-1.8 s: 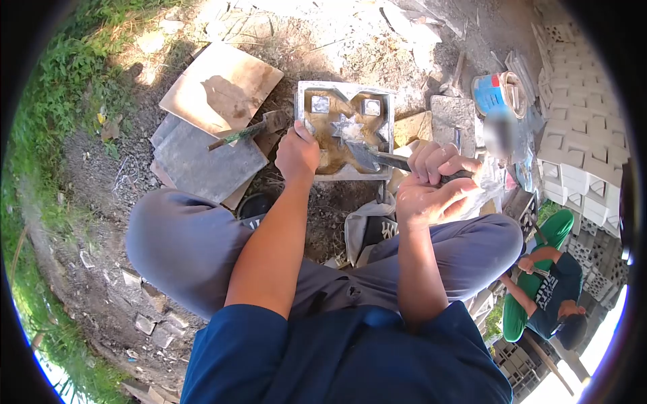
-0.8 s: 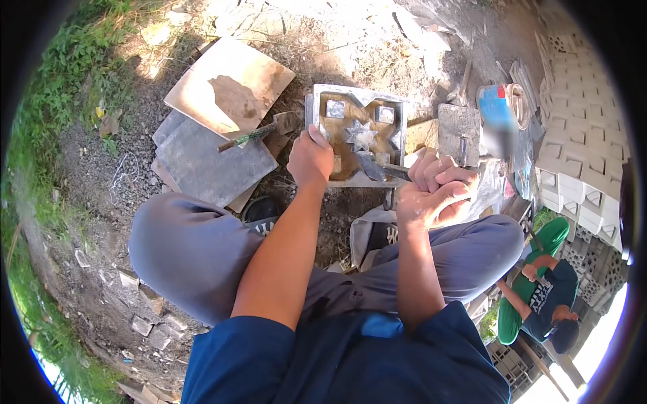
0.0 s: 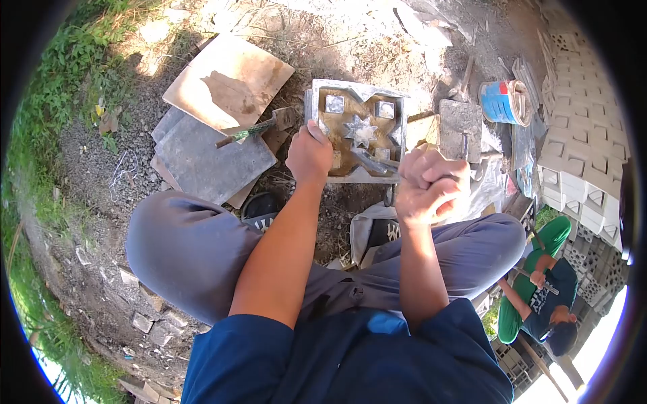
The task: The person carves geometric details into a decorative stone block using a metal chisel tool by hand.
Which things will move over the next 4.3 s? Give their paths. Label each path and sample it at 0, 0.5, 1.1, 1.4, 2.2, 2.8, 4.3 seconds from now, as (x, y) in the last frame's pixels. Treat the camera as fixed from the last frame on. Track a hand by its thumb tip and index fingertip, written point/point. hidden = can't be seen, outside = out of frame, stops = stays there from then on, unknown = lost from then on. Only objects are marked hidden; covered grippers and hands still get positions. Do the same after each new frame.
flat metal chisel: (398, 170) (387, 148) (377, 146) (376, 147) (366, 138) (384, 148) (385, 178)
left hand: (311, 124)/(311, 133) (303, 128)/(306, 132) (304, 130)/(307, 137) (302, 129)/(306, 136) (299, 130)/(306, 140) (302, 124)/(307, 135) (306, 135)/(308, 139)
right hand: (455, 180)/(430, 179) (433, 135)/(416, 143) (459, 175)/(402, 147) (451, 174)/(391, 150) (446, 158)/(383, 143) (464, 170)/(403, 147) (412, 176)/(412, 185)

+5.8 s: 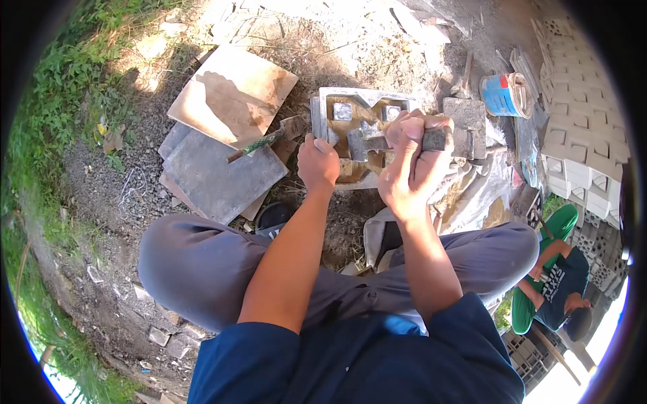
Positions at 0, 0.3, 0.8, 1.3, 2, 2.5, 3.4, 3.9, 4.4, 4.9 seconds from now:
flat metal chisel: (387, 142) (392, 144) (395, 148) (385, 164) (483, 161) (473, 129) (443, 87) (436, 83) (438, 80) (419, 76)
right hand: (412, 126)/(407, 145) (425, 127)/(416, 140) (435, 146)/(434, 148) (412, 164)/(412, 165) (571, 183)/(548, 155) (542, 147)/(504, 145) (474, 68)/(463, 84) (452, 52)/(449, 73) (446, 50)/(442, 80) (409, 46)/(413, 75)

